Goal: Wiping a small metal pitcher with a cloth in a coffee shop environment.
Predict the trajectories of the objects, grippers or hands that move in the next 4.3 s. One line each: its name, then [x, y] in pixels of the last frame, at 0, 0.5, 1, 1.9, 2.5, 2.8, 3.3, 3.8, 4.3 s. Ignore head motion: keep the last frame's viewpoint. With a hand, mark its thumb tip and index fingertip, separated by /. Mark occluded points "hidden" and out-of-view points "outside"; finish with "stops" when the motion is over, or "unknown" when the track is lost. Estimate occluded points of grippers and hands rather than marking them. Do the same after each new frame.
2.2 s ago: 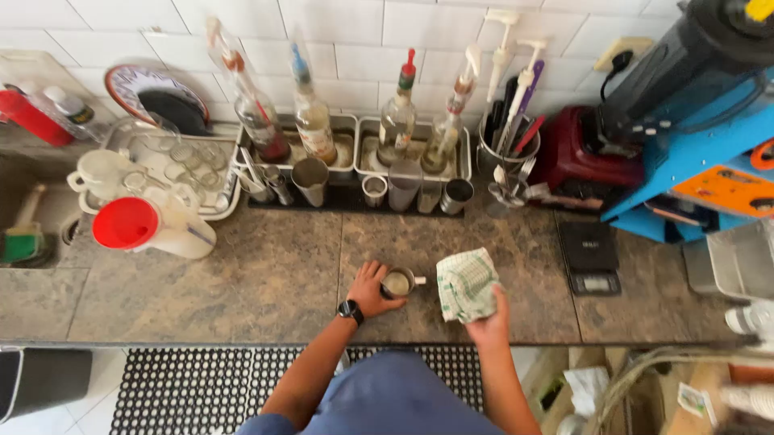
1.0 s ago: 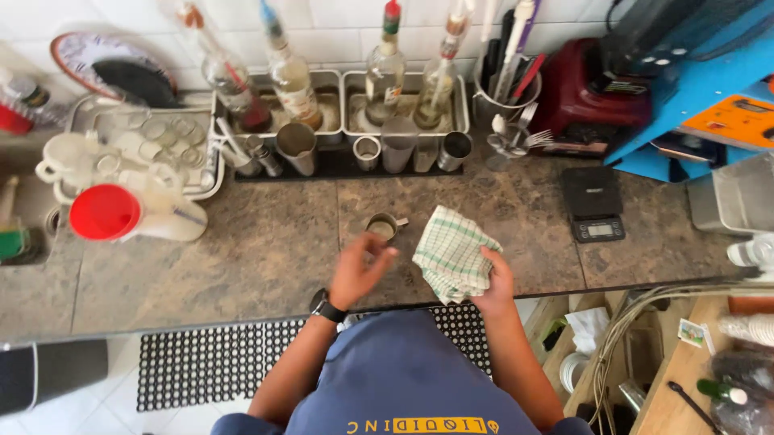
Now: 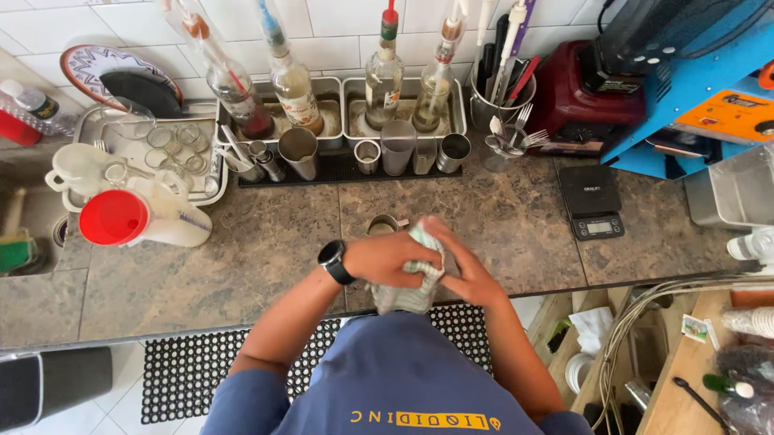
green and white checked cloth: [411, 275] [433, 268] [436, 264] [491, 304] [487, 285] [468, 269] [478, 240] [477, 243] [465, 255]
left hand: [414, 280]/[433, 273] [408, 257]/[411, 226] [396, 243]/[399, 215] [478, 300]/[466, 285] [458, 270]/[465, 261] [456, 288]/[449, 240] [455, 264]/[461, 234] [461, 249]/[460, 233] [448, 260]/[449, 236]
right hand: [441, 279]/[426, 230] [454, 271]/[469, 273] [494, 281]/[496, 269] [486, 278]/[496, 273] [560, 244]/[521, 230] [482, 284]/[474, 272] [495, 268]/[498, 230] [501, 248]/[500, 231] [487, 254]/[488, 211]

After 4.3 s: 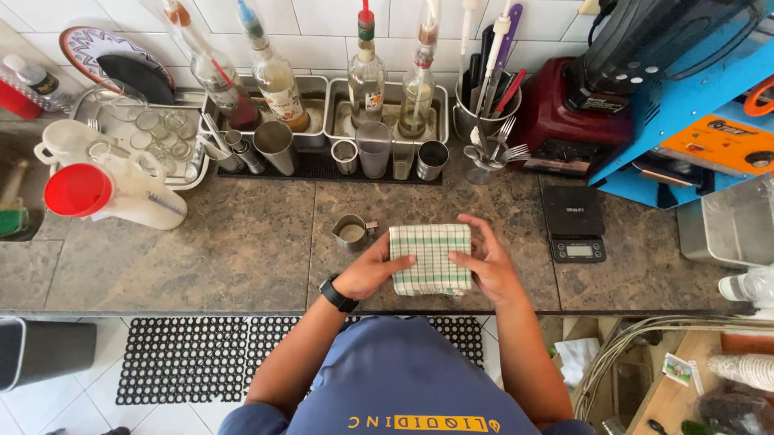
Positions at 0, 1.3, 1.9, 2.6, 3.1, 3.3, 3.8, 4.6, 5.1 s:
green and white checked cloth: [431, 259] [485, 235] [443, 251] [419, 260] [379, 256] [375, 268] [376, 259] stops
small metal pitcher: [351, 232] [351, 232] [351, 232] [342, 238] [327, 248] [329, 250] [328, 255] [332, 259] [337, 255]
left hand: [410, 261]/[416, 238] [377, 293]/[373, 272] [366, 256]/[330, 221] [366, 255]/[345, 222] [355, 264]/[349, 230] [361, 265]/[347, 229] [360, 275]/[351, 234] [358, 278]/[356, 231] [360, 275]/[357, 231]
right hand: [453, 260]/[460, 217] [487, 265]/[501, 242] [422, 269]/[445, 235] [405, 274]/[420, 248] [372, 248]/[375, 250] [373, 253]/[371, 255] [377, 237]/[376, 245] [374, 236]/[369, 251] [377, 240]/[373, 258]

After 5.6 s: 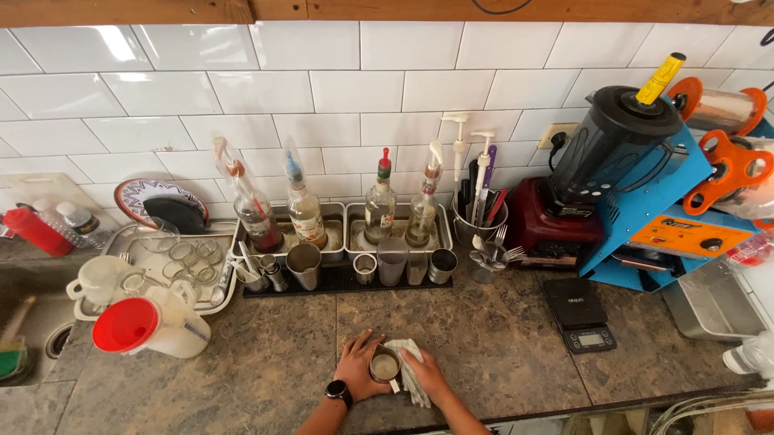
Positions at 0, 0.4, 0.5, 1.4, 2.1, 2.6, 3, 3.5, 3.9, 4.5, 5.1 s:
right hand: [406, 352]/[399, 354] [403, 348]/[398, 350] [404, 351]/[397, 356] [408, 353]/[404, 355] [409, 355]/[404, 362] [412, 355]/[406, 373] [409, 356]/[403, 363] [407, 351]/[402, 355] [408, 352]/[403, 354] [408, 353]/[406, 359] [403, 342]/[397, 342]

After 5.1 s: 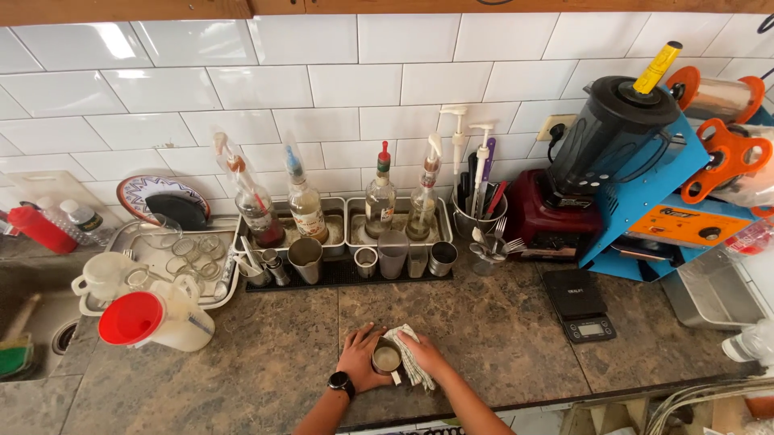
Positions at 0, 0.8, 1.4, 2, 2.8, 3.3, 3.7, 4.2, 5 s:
green and white checked cloth: [411, 356] [410, 356] [412, 373] [410, 376] [409, 368] [410, 374] stops
right hand: [402, 334]/[397, 334] [397, 334]/[396, 341] [408, 347]/[406, 349] [408, 348]/[407, 349] [408, 339]/[395, 355] [410, 347]/[404, 351] [410, 353]/[403, 359] stops

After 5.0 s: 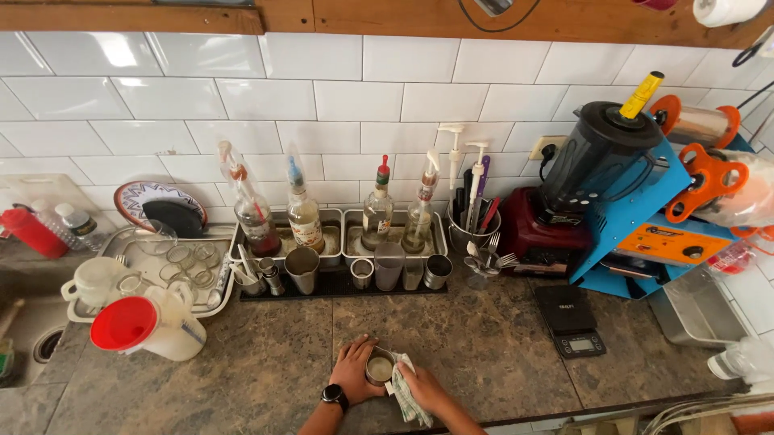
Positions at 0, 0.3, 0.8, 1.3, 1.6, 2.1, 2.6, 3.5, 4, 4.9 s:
green and white checked cloth: [405, 389] [405, 378] [406, 396] [398, 392] [395, 382] [400, 384] [402, 386] [407, 364] stops
left hand: [391, 393]/[378, 344] [390, 389]/[376, 344] [391, 387]/[376, 339] [390, 381]/[370, 341] [386, 378]/[372, 341] [383, 388]/[370, 348] [388, 392]/[373, 351] stops
right hand: [402, 365]/[398, 369] [399, 348]/[393, 375] [400, 377]/[396, 376] [390, 390]/[401, 370] [386, 380]/[402, 368] [400, 372]/[408, 364] [402, 374]/[412, 362] [405, 373]/[405, 348] [404, 372]/[404, 343] [406, 374]/[394, 348]

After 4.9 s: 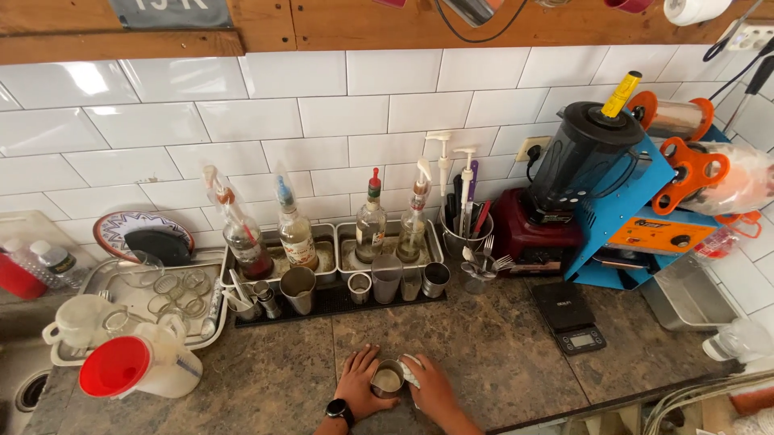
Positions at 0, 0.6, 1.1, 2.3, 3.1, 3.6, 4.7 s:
right hand: [413, 384]/[400, 359] [408, 378]/[408, 355] [408, 373]/[404, 350] [406, 372]/[420, 355] [406, 372]/[422, 357] [409, 374]/[414, 349] [413, 374]/[407, 345]

